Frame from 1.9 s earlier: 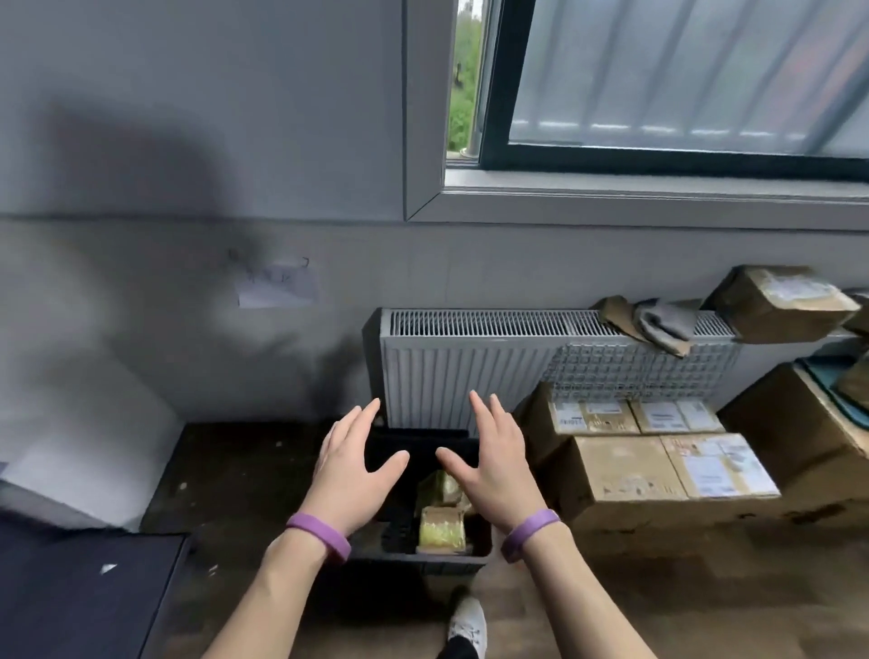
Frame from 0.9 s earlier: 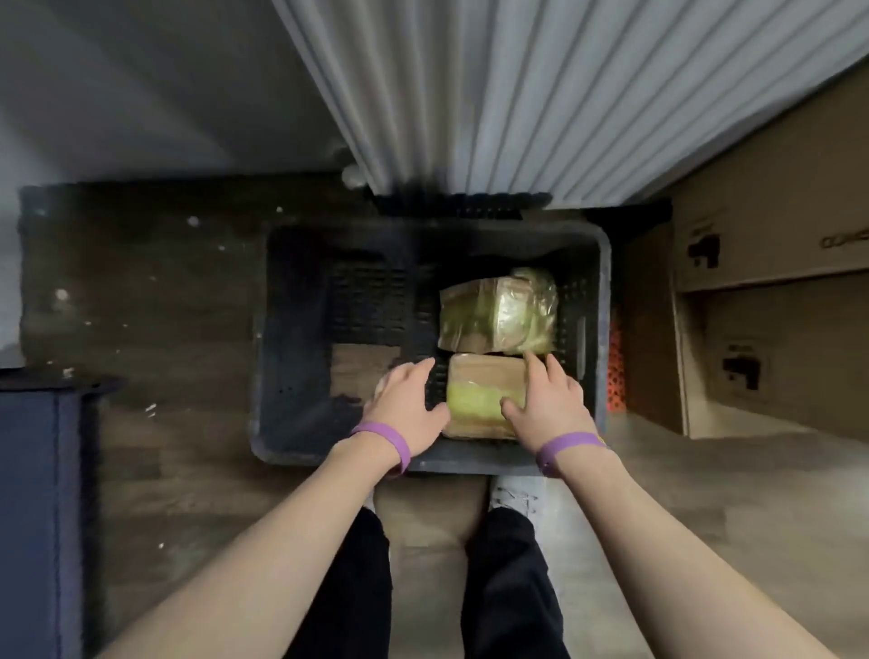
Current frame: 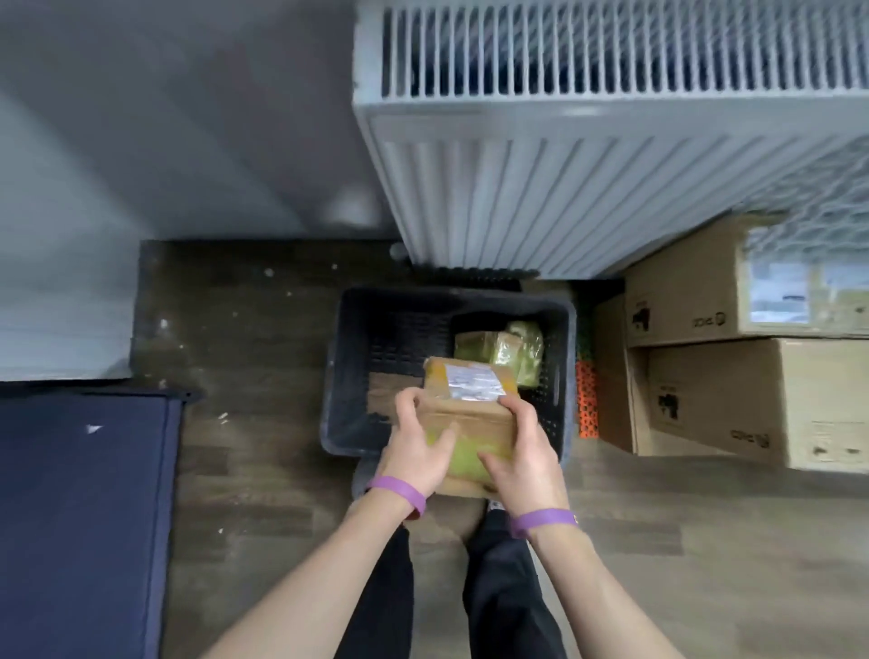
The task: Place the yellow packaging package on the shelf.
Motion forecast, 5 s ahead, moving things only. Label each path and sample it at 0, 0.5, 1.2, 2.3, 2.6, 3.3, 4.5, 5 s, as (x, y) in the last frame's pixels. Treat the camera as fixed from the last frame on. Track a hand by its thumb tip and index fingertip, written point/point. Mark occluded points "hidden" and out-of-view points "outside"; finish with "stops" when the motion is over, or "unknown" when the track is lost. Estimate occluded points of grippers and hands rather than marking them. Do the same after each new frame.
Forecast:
cardboard parcel with yellow tape: (468, 424) (154, 265) hidden hidden hidden hidden hidden hidden
left hand: (453, 424)/(429, 398) (168, 412)/outside unknown
right hand: (485, 458)/(495, 400) (306, 384)/(379, 237) unknown

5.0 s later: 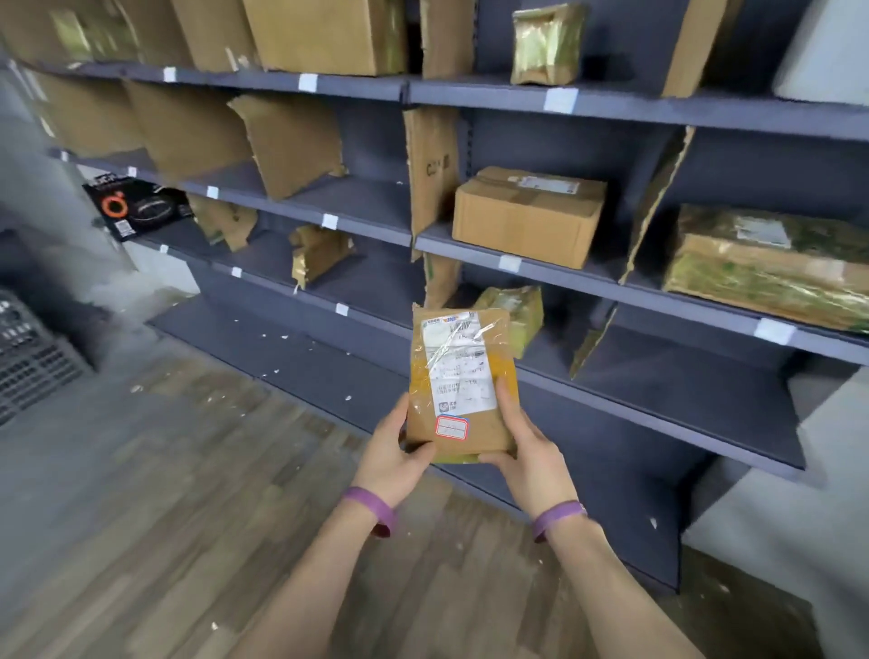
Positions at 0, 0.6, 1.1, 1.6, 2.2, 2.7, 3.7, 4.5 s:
cardboard parcel with yellow tape: (462, 382) (263, 358) (212, 305) (156, 271) (105, 249) (76, 227) (128, 205) (159, 220)
left hand: (431, 446)/(440, 398) (218, 402)/(203, 375) (188, 342)/(173, 329) (134, 309)/(125, 297) (79, 273)/(79, 266) (52, 249)/(56, 238) (108, 212)/(118, 205) (140, 226)/(152, 222)
right hand: (483, 448)/(498, 376) (297, 410)/(285, 347) (243, 346)/(231, 291) (189, 304)/(173, 256) (128, 279)/(115, 236) (95, 251)/(91, 216) (134, 223)/(132, 194) (158, 234)/(166, 212)

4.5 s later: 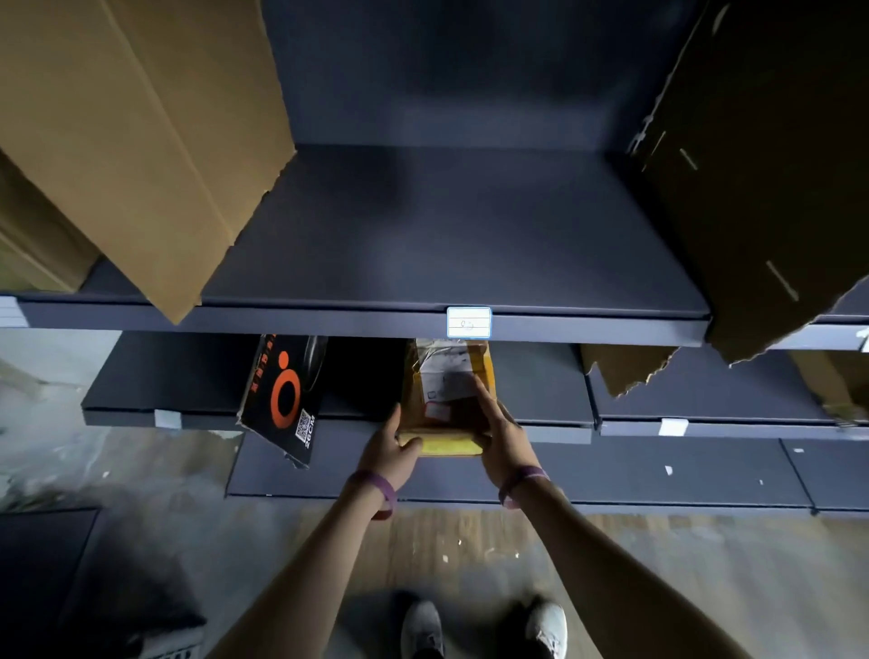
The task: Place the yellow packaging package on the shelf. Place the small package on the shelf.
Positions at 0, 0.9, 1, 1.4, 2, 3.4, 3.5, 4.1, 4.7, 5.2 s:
cardboard parcel with yellow tape: (449, 395) (447, 383) (448, 378) (452, 370) (452, 370) hidden hidden hidden hidden hidden
left hand: (418, 436)/(398, 399) (411, 461)/(411, 415) (411, 448)/(413, 404) (418, 437)/(419, 395) (673, 519)/(688, 460) outside outside outside outside outside
right hand: (484, 438)/(473, 375) (498, 470)/(476, 418) (498, 457)/(476, 408) (495, 441)/(479, 396) (728, 537)/(765, 488) outside outside outside outside outside

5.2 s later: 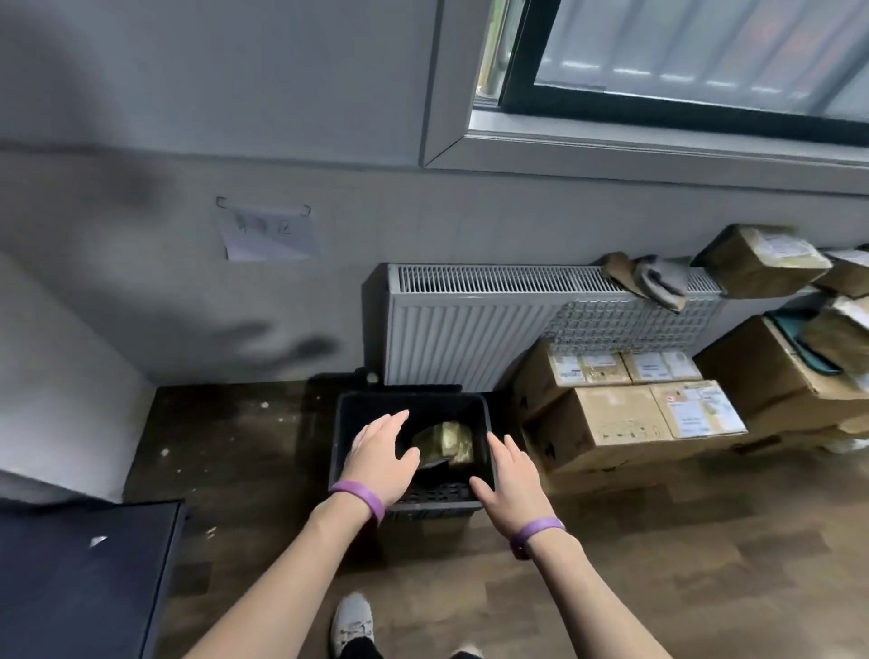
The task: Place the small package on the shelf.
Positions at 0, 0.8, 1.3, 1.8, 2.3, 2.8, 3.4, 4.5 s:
small narrow taped parcel with barcode label: (437, 444) (437, 444) (437, 444) (436, 432) (457, 364) (464, 289) (460, 272) (429, 250)
left hand: (412, 443)/(404, 406) (454, 402)/(445, 386) (433, 450)/(427, 435) (424, 449)/(419, 434) (454, 394)/(445, 364) (460, 323)/(446, 261) (433, 301)/(434, 264) (415, 277)/(409, 227)
right hand: (472, 471)/(490, 426) (477, 411)/(475, 390) (448, 455)/(445, 422) (435, 441)/(434, 421) (457, 352)/(458, 336) (467, 251)/(467, 240) (488, 231)/(499, 216) (437, 279)/(439, 232)

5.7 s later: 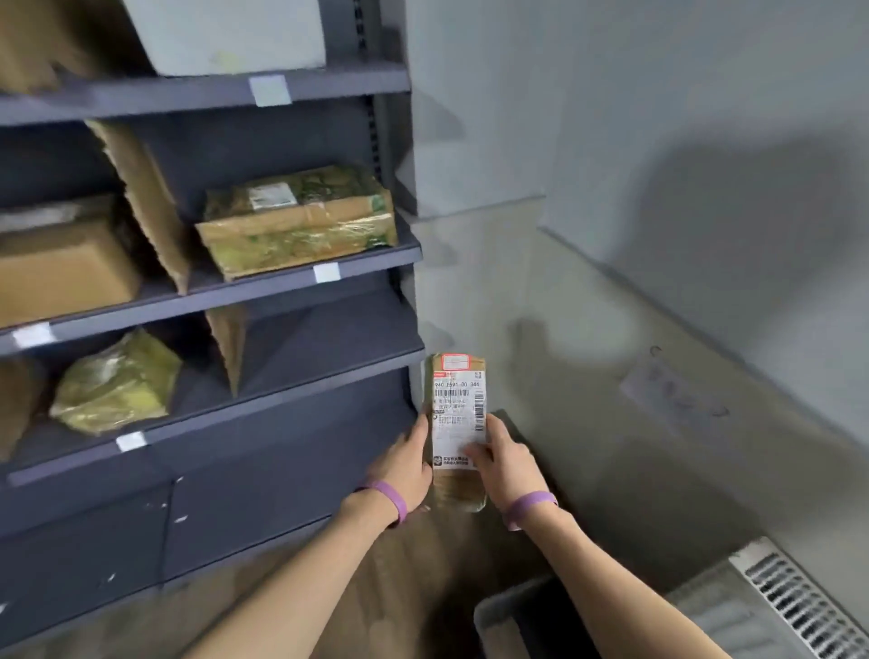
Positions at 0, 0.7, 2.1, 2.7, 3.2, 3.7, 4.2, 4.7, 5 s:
small narrow taped parcel with barcode label: (459, 428) (95, 593) outside outside outside outside outside outside outside
left hand: (427, 455)/(429, 399) outside/(17, 587) outside outside outside outside outside outside outside
right hand: (468, 445)/(470, 423) (121, 595)/(83, 536) outside outside outside outside outside outside outside

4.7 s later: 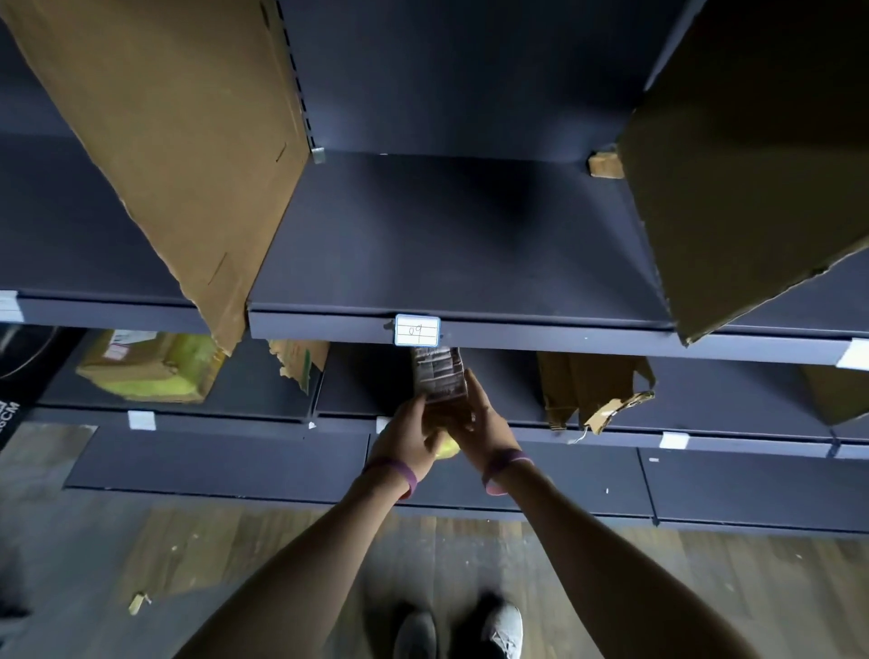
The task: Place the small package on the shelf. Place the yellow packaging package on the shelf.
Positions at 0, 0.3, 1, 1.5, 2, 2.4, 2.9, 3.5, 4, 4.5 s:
small narrow taped parcel with barcode label: (440, 394) (436, 397) (435, 387) (435, 379) (441, 371) (441, 371) (441, 371) hidden hidden hidden
left hand: (444, 427)/(438, 390) (431, 431)/(422, 389) (417, 431)/(424, 402) (419, 424)/(424, 380) (420, 434)/(425, 385) (538, 462)/(540, 408) outside outside outside outside
right hand: (445, 422)/(452, 364) (460, 457)/(469, 397) (459, 448)/(437, 401) (454, 433)/(442, 381) (457, 441)/(449, 391) (555, 465)/(576, 411) outside outside unknown

